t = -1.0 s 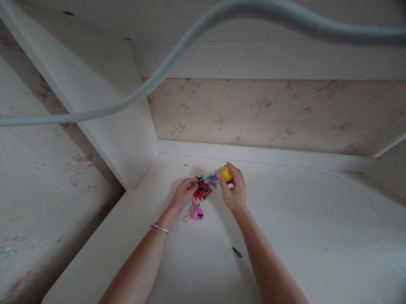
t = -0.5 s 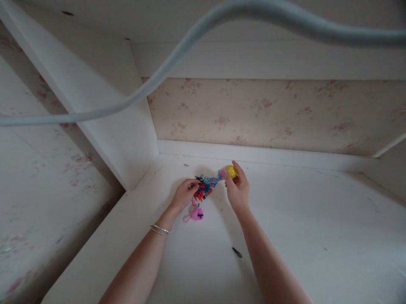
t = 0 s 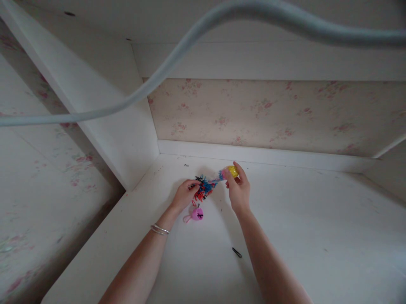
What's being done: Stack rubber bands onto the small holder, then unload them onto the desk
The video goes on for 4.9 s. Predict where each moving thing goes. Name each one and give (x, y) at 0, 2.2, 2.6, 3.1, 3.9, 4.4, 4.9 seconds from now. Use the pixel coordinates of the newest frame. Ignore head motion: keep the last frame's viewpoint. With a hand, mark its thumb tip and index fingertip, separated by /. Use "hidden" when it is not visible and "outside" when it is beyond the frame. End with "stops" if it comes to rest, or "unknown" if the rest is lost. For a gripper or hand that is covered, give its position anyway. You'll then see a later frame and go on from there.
clear plastic rubber band holder: hidden (213, 183) (213, 181) (215, 182) (215, 184) (214, 185) (223, 181)
left hand: (198, 186)/(201, 183) (207, 196)/(209, 185) (205, 193)/(205, 181) (209, 202)/(213, 185) (210, 200)/(211, 186) (210, 200)/(212, 191) (207, 189)/(206, 188)

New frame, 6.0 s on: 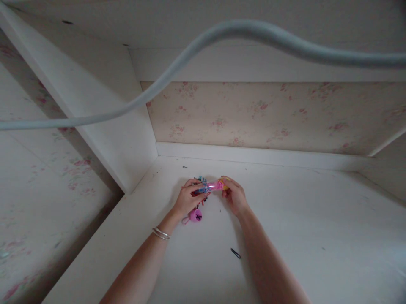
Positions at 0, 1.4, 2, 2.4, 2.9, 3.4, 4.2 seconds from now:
clear plastic rubber band holder: (215, 186) (215, 187) (215, 185) (220, 181) (215, 183) (225, 173) (208, 177)
left hand: (207, 194)/(208, 188) (199, 195)/(210, 186) (203, 196)/(213, 186) (204, 195)/(211, 184) (206, 198)/(213, 184) (200, 189)/(204, 183) (208, 191)/(208, 187)
right hand: (223, 179)/(221, 177) (223, 180)/(221, 178) (224, 180)/(222, 171) (229, 176)/(226, 173) (223, 178)/(219, 171) (228, 170)/(232, 158) (223, 170)/(224, 175)

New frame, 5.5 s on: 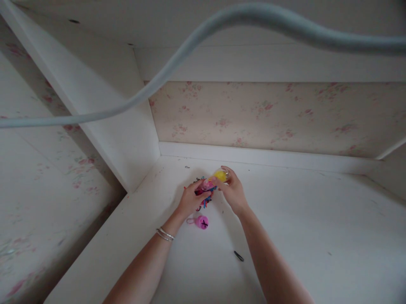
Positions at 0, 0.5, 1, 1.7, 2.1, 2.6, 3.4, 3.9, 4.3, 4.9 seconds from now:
clear plastic rubber band holder: (215, 180) (219, 179) (219, 181) (217, 182) (220, 179) (216, 184) (223, 179) (217, 185) (222, 184) (234, 172)
left hand: (210, 193)/(208, 181) (205, 188)/(209, 182) (208, 190)/(210, 188) (209, 196)/(211, 185) (206, 194)/(207, 180) (211, 197)/(213, 189) (210, 193)/(209, 181) (216, 198)/(217, 187) (214, 196)/(216, 188) (209, 193)/(204, 193)
right hand: (215, 178)/(220, 167) (224, 173)/(223, 174) (225, 174)/(222, 176) (219, 178)/(219, 179) (222, 177)/(222, 177) (216, 183)/(216, 182) (226, 177)/(225, 178) (214, 183)/(216, 182) (221, 180)/(223, 179) (230, 172)/(243, 164)

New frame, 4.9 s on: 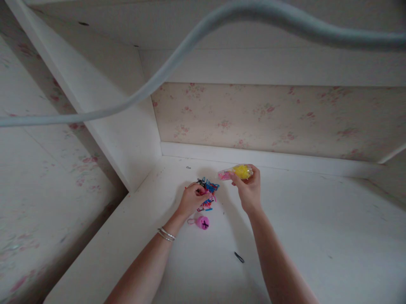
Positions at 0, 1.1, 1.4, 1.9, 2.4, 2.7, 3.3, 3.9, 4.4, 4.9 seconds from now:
clear plastic rubber band holder: (236, 173) (219, 182) (221, 182) (226, 179) (216, 186) (216, 187) (222, 186) (227, 182) (216, 187) (226, 184)
left hand: (210, 194)/(206, 193) (212, 193)/(212, 184) (211, 193)/(213, 188) (213, 194)/(210, 189) (216, 199)/(215, 187) (216, 198)/(217, 192) (214, 196)/(213, 191) (200, 192)/(210, 187) (211, 198)/(217, 190) (213, 197)/(213, 193)
right hand: (232, 174)/(245, 166) (222, 176)/(224, 175) (224, 176)/(225, 175) (228, 175)/(230, 173) (216, 181)/(216, 184) (217, 183)/(217, 186) (224, 181)/(224, 182) (228, 178)/(229, 180) (216, 183)/(217, 182) (227, 179)/(227, 178)

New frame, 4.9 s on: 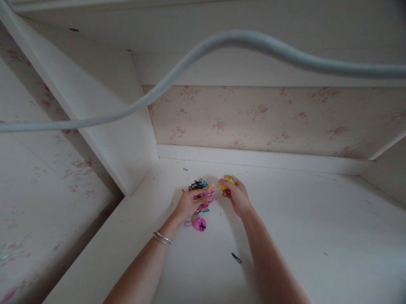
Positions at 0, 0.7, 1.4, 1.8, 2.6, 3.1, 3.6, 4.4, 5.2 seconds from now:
clear plastic rubber band holder: (222, 185) (225, 179) (222, 181) (220, 183) (229, 177) (221, 179) (219, 181) (220, 187) (222, 179)
left hand: (210, 198)/(210, 194) (196, 195)/(203, 192) (208, 194)/(208, 194) (210, 197)/(211, 188) (197, 195)/(201, 194) (201, 194)/(205, 192) (205, 191)/(206, 190) (212, 201)/(212, 201) (196, 195)/(202, 197)
right hand: (222, 180)/(223, 179) (218, 179)/(227, 166) (220, 175)/(226, 170) (221, 176)/(225, 173) (221, 179)/(231, 168) (217, 178)/(226, 167) (222, 175)/(227, 169) (226, 176)/(227, 179) (216, 178)/(226, 166)

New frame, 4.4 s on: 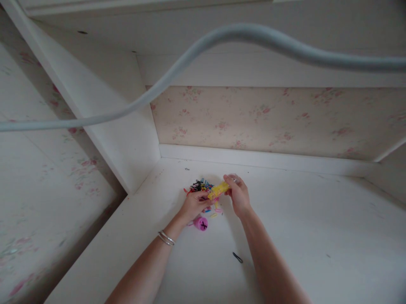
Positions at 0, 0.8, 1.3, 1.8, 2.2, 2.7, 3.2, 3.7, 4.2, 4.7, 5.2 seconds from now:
clear plastic rubber band holder: (222, 187) (224, 179) (226, 180) (222, 183) (221, 184) (224, 183) (228, 182) (222, 185) (219, 191) (230, 185) (227, 178)
left hand: (214, 201)/(214, 201) (198, 195)/(204, 197) (210, 194)/(212, 190) (215, 201)/(215, 188) (218, 203)/(218, 189) (211, 195)/(211, 196) (210, 194)/(208, 189) (215, 201)/(211, 183) (219, 202)/(220, 192) (211, 198)/(214, 195) (200, 198)/(207, 198)
right hand: (228, 177)/(229, 179) (218, 178)/(228, 166) (226, 172)/(232, 169) (222, 176)/(226, 171) (221, 177)/(224, 176) (226, 176)/(227, 178) (230, 176)/(231, 177) (224, 179)/(226, 179) (219, 182)/(221, 184) (229, 178)/(231, 179) (218, 182)/(226, 167)

